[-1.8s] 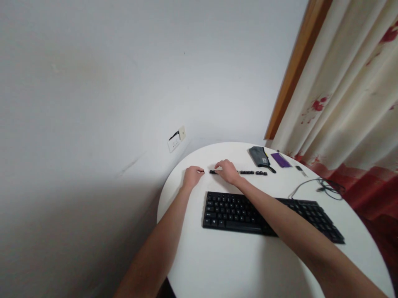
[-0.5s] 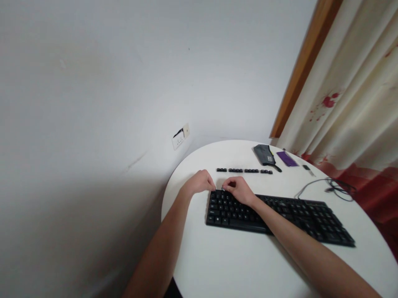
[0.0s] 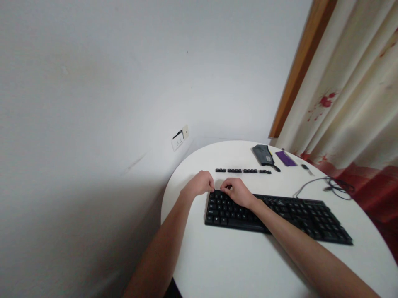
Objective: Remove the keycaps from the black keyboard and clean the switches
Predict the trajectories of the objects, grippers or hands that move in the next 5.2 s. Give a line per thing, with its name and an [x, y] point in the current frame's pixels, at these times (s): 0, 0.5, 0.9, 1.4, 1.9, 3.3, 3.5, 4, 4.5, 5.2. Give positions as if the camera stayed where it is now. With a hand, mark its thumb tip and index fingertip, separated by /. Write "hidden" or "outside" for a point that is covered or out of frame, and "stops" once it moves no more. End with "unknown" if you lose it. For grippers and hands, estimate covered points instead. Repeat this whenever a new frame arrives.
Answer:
black keycap: [217, 171] [217, 171] [217, 171] [216, 169] hidden [225, 180] [227, 184] [227, 189] stops
black keycap: [221, 171] [221, 171] [221, 171] [220, 169] [229, 186] [240, 179] [238, 181] [231, 188] [231, 191] [229, 191]
left hand: [211, 191]/[215, 191] [210, 192]/[213, 192] [215, 183]/[213, 185] [219, 171]/[220, 169] [231, 184]/[231, 182] [227, 181]/[228, 179] [228, 185]/[230, 184] [227, 191]/[228, 191] [227, 192]/[229, 192] [229, 194]/[231, 188]
right hand: [223, 189]/[221, 193] [222, 192]/[221, 194] [221, 191]/[221, 193] [228, 180]/[227, 185] [230, 183]/[229, 185] [239, 182]/[237, 178] [236, 183]/[237, 182] [231, 190]/[231, 192] stops

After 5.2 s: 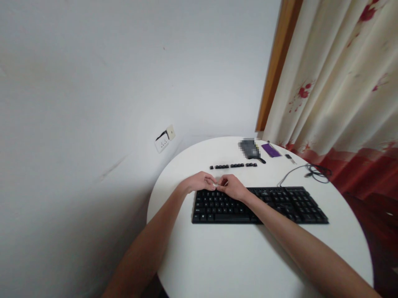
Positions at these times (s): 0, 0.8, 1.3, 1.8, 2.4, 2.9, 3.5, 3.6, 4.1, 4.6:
black keycap: [211, 167] [211, 167] [205, 171] [223, 186] [224, 187] [225, 188] hidden hidden hidden hidden
black keycap: [217, 167] [217, 167] [214, 168] [230, 185] [229, 187] [229, 187] hidden hidden hidden hidden
black keycap: [220, 167] [220, 167] [220, 167] [220, 167] [220, 167] [220, 167] [221, 164] [220, 164] [235, 181] [234, 185]
black keycap: [224, 166] [224, 166] [224, 166] [224, 166] [224, 166] [224, 166] [224, 166] [223, 166] [239, 181] [241, 184]
left hand: [216, 191]/[218, 185] [211, 172]/[212, 163] [207, 172]/[209, 172] [222, 186]/[225, 187] [222, 188]/[224, 190] [223, 191]/[221, 195] [223, 168]/[224, 165] [223, 168]/[225, 167] [242, 186]/[243, 184] [235, 186]/[237, 187]
right hand: [217, 188]/[219, 186] [221, 168]/[220, 166] [214, 168]/[213, 169] [231, 185]/[230, 188] [230, 188]/[230, 190] [229, 187]/[232, 193] [238, 174]/[236, 183] [239, 174]/[237, 181] [238, 183]/[239, 183] [241, 184]/[241, 186]

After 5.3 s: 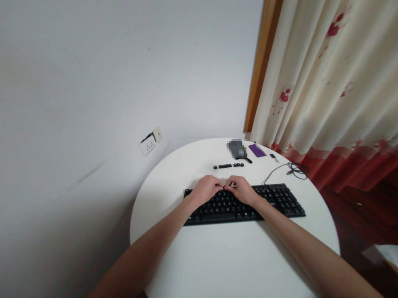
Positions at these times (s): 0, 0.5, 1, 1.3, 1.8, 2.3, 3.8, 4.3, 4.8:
black keycap: [216, 167] [216, 167] [216, 167] [216, 167] [217, 165] [231, 178] [232, 187] [231, 188] hidden
black keycap: [221, 166] [221, 166] [221, 166] [221, 166] [220, 166] [234, 177] [235, 186] stops
left hand: [223, 188]/[224, 189] [223, 193]/[222, 195] [223, 192]/[222, 197] [218, 181]/[220, 179] [219, 168]/[220, 167] [235, 181]/[233, 184] [231, 188]/[234, 188] [228, 190]/[230, 195] [223, 186]/[235, 191]
right hand: [226, 188]/[226, 189] [227, 189]/[227, 191] [226, 188]/[228, 192] [227, 184]/[227, 189] [243, 169]/[242, 174] [232, 180]/[233, 180] [237, 187]/[236, 188] [238, 188]/[237, 188] [239, 190]/[238, 191]

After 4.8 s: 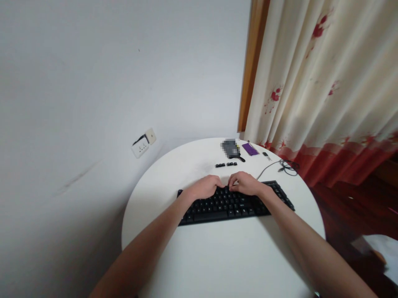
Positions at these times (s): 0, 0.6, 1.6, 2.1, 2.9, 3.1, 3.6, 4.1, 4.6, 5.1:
black keycap: [217, 166] [217, 166] [230, 176] [234, 182] [234, 184] [235, 185] hidden hidden hidden hidden
black keycap: [220, 166] [220, 166] [233, 176] [237, 181] [236, 183] [237, 185] hidden hidden hidden hidden
black keycap: [223, 165] [223, 165] [223, 165] [223, 165] [223, 165] [223, 165] [223, 165] [224, 164] [238, 171] [244, 180]
black keycap: [229, 164] [229, 164] [229, 164] [229, 164] [229, 164] [229, 164] [229, 164] [229, 164] [239, 172] [247, 178]
left hand: [215, 186]/[227, 191] [217, 189]/[226, 193] [234, 179]/[234, 179] [236, 187]/[237, 184] [234, 187]/[237, 185] [235, 187]/[236, 186] [233, 185]/[232, 181] [228, 167]/[226, 160] [240, 174]/[239, 172] [245, 186]/[246, 180]
right hand: [232, 189]/[231, 191] [228, 185]/[228, 182] [232, 182]/[234, 177] [239, 182]/[236, 182] [239, 185]/[236, 185] [240, 187]/[237, 186] [236, 185]/[237, 183] [247, 165]/[248, 170] [240, 175]/[241, 172] [251, 180]/[247, 180]

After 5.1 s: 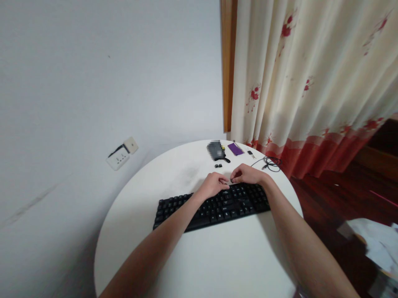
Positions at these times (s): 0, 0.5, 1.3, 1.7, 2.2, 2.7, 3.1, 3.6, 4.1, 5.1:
black keycap: [216, 166] [216, 166] [216, 166] [216, 166] [217, 166] [231, 173] [234, 175] [236, 181] [236, 183] hidden
black keycap: [220, 166] [220, 166] [220, 166] [220, 166] [220, 166] [233, 173] [236, 175] [239, 180] [239, 183] hidden
left hand: [229, 188]/[230, 182] [230, 188]/[230, 190] [226, 186]/[230, 192] [226, 188]/[226, 191] [221, 167]/[219, 161] [239, 177]/[236, 178] [239, 179]/[240, 177] [236, 185]/[238, 184] [237, 186]/[239, 185] [211, 196]/[212, 182]
right hand: [234, 182]/[231, 182] [233, 187]/[230, 186] [231, 185]/[231, 186] [231, 186]/[230, 185] [233, 165]/[235, 170] [234, 177]/[236, 175] [237, 177]/[238, 176] [242, 182]/[238, 182] [241, 185]/[238, 184] [241, 175]/[241, 172]

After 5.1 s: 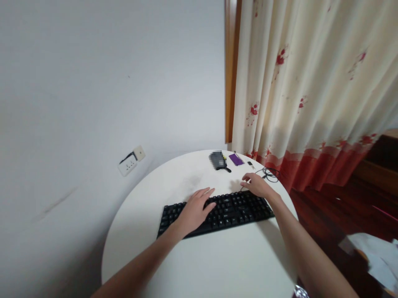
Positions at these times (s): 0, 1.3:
black keyboard: [221, 213] [241, 180]
left hand: [213, 202]/[215, 190] [215, 194]/[206, 178]
right hand: [241, 185]/[241, 182] [271, 183]/[275, 170]

